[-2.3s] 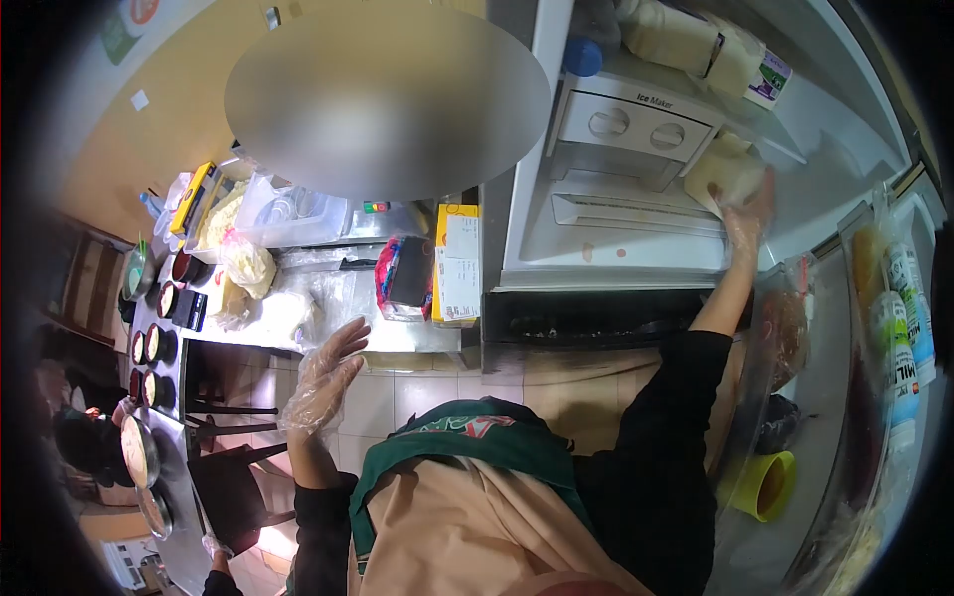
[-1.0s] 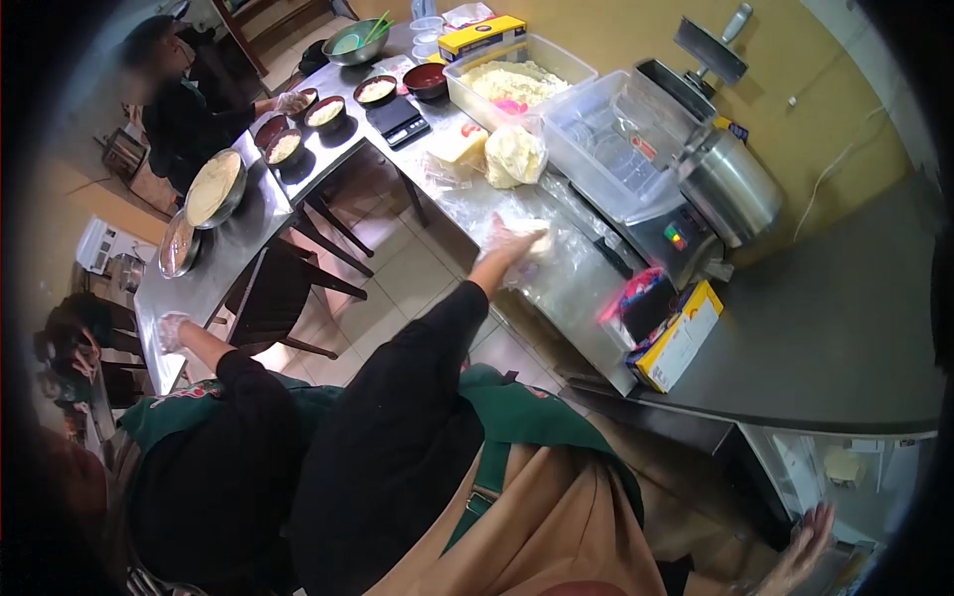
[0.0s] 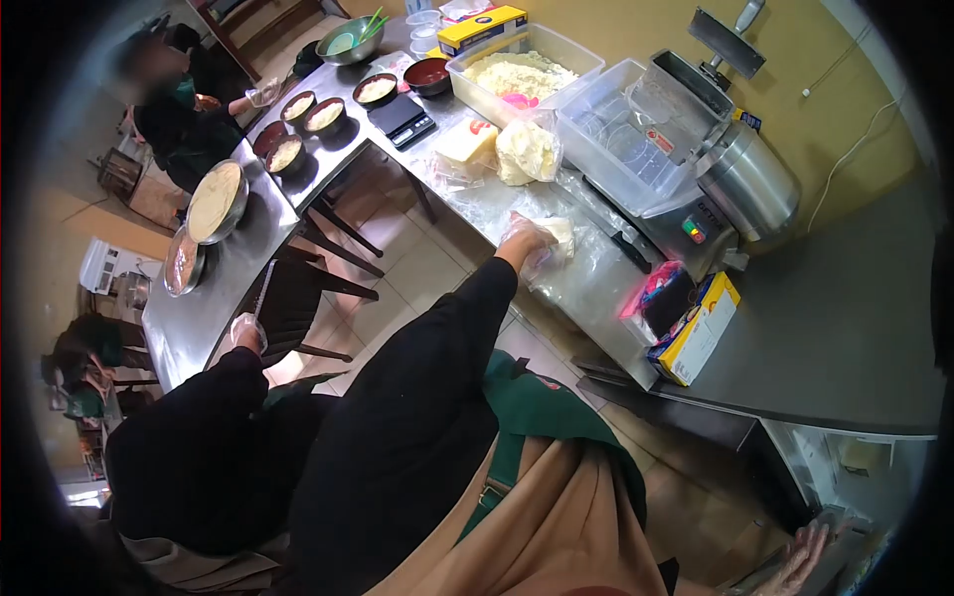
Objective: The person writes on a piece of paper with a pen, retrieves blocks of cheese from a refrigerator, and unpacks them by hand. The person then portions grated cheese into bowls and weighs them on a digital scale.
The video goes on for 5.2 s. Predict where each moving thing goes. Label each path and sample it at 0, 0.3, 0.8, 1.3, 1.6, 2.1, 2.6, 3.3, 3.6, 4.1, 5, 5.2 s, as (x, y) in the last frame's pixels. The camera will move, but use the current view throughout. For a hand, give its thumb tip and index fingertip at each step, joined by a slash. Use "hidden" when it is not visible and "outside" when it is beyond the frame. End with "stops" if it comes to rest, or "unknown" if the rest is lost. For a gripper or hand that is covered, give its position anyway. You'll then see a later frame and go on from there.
cheese block in loose plastic bag: (550, 238) (556, 242) (568, 231) (811, 430) (825, 478) (905, 452) hidden hidden hidden hidden hidden hidden
refrigerator door: (835, 551) (835, 551) (835, 551) (835, 551) (835, 551) (835, 551) (835, 551) (790, 591) (810, 560) (825, 459) (830, 452) (830, 452)
left hand: (556, 245)/(518, 220) (563, 242)/(531, 226) (560, 221)/(567, 224) (809, 471)/(824, 395) (802, 519)/(863, 444) (757, 498)/(805, 429) (689, 450)/(721, 385) (500, 318)/(498, 314) (332, 305)/(329, 306) (260, 314)/(259, 319) (293, 332)/(291, 337) (375, 369)/(371, 372)
right hand: (815, 542)/(829, 521) (796, 578)/(815, 558) outside/(765, 573) (775, 509)/(818, 441) (818, 525)/(834, 492) (898, 458)/(904, 459) (896, 458)/(900, 469) unknown

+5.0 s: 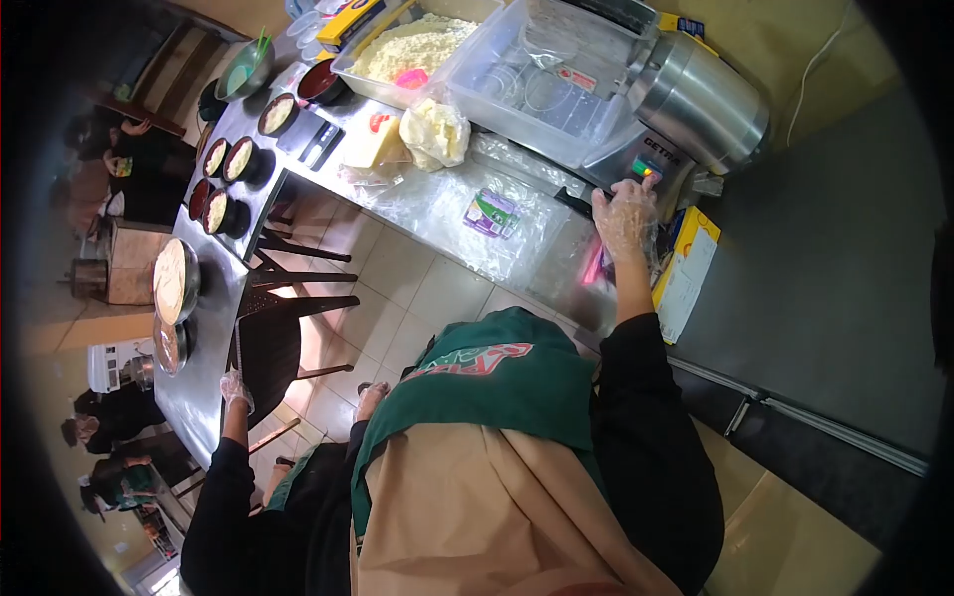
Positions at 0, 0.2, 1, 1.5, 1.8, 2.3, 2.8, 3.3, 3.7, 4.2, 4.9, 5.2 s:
empty red and black bowl: (198, 200) (198, 200) (198, 200) (198, 200) (198, 200) (198, 200) (198, 200) (199, 199) (206, 206) (205, 141) (318, 77) (316, 84)
left hand: (278, 376)/(278, 382) (362, 387)/(360, 390) (381, 356)/(388, 352) (320, 356)/(321, 343) (289, 355)/(291, 344) (267, 289)/(271, 284) (241, 241)/(245, 235) (193, 203)/(191, 210) (195, 218)/(191, 219) (189, 156)/(188, 147) (292, 83)/(294, 82) (284, 77)/(283, 79)
right hand: (602, 192)/(619, 187) (607, 192)/(624, 186) (429, 300)/(420, 279) (363, 344)/(353, 319) (339, 340)/(332, 318) (287, 192)/(275, 169) (286, 160)/(281, 148) (282, 154)/(280, 138) (289, 131)/(291, 122) (311, 115)/(316, 115) (299, 143)/(303, 136) (289, 138)/(293, 129)

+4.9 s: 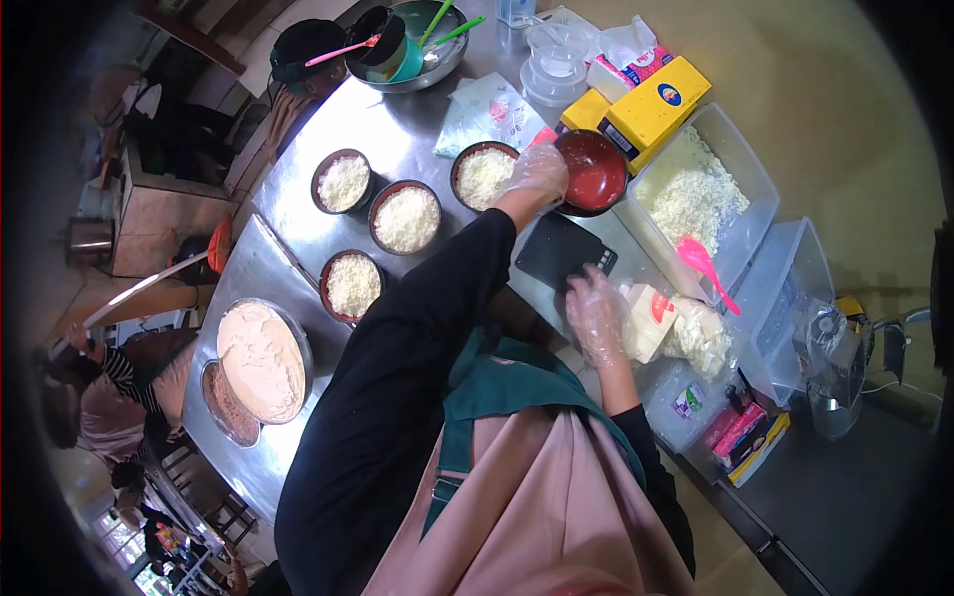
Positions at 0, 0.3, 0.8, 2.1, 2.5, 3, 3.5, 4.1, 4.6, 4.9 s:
flat pack of plastic bags: (489, 116) (489, 116) (491, 119) (462, 10) (562, 8) (559, 24) stops
bowl of grated cheese: (405, 218) (405, 218) (405, 218) (405, 218) (405, 218) (405, 218) (405, 218) (405, 218) (394, 214) (382, 218)
bowl of grated cheese: (343, 182) (343, 182) (343, 182) (343, 182) (343, 182) (343, 182) (343, 182) (345, 182) (318, 232) (308, 236)
left hand: (559, 167)/(551, 157) (534, 135)/(515, 123) (446, 138)/(443, 140) (455, 6)/outside outside (485, 166)/(479, 150) (453, 282)/(458, 275) (325, 204)/(317, 202) (302, 255)/(299, 256) (296, 255)/(275, 260)
right hand: (572, 295)/(575, 280) (565, 285)/(567, 267) (512, 120)/(520, 103) (539, 233)/(528, 215) (566, 289)/(559, 267) (547, 272)/(554, 238) (495, 195)/(519, 175) (447, 230)/(468, 213) (410, 221)/(421, 204) (405, 223)/(417, 208)

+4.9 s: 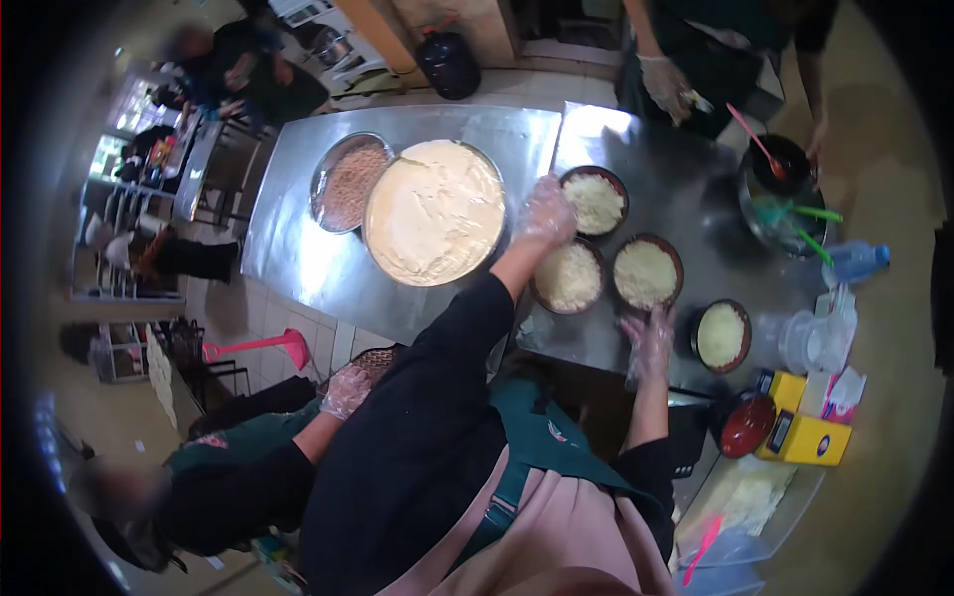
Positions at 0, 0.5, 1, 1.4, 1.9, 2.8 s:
bowl of grated cheese: (721, 335) (720, 329) (706, 331) (686, 340) stops
left hand: (573, 203)/(550, 175) (597, 410)/(615, 388) (601, 424)/(617, 405) (603, 430)/(613, 414) (619, 461)/(613, 454) (617, 495)/(630, 478)
right hand: (658, 305)/(665, 299) (713, 355)/(701, 347) (691, 352)/(693, 339) (673, 371)/(667, 359) (660, 460)/(657, 443) (626, 514)/(634, 498)

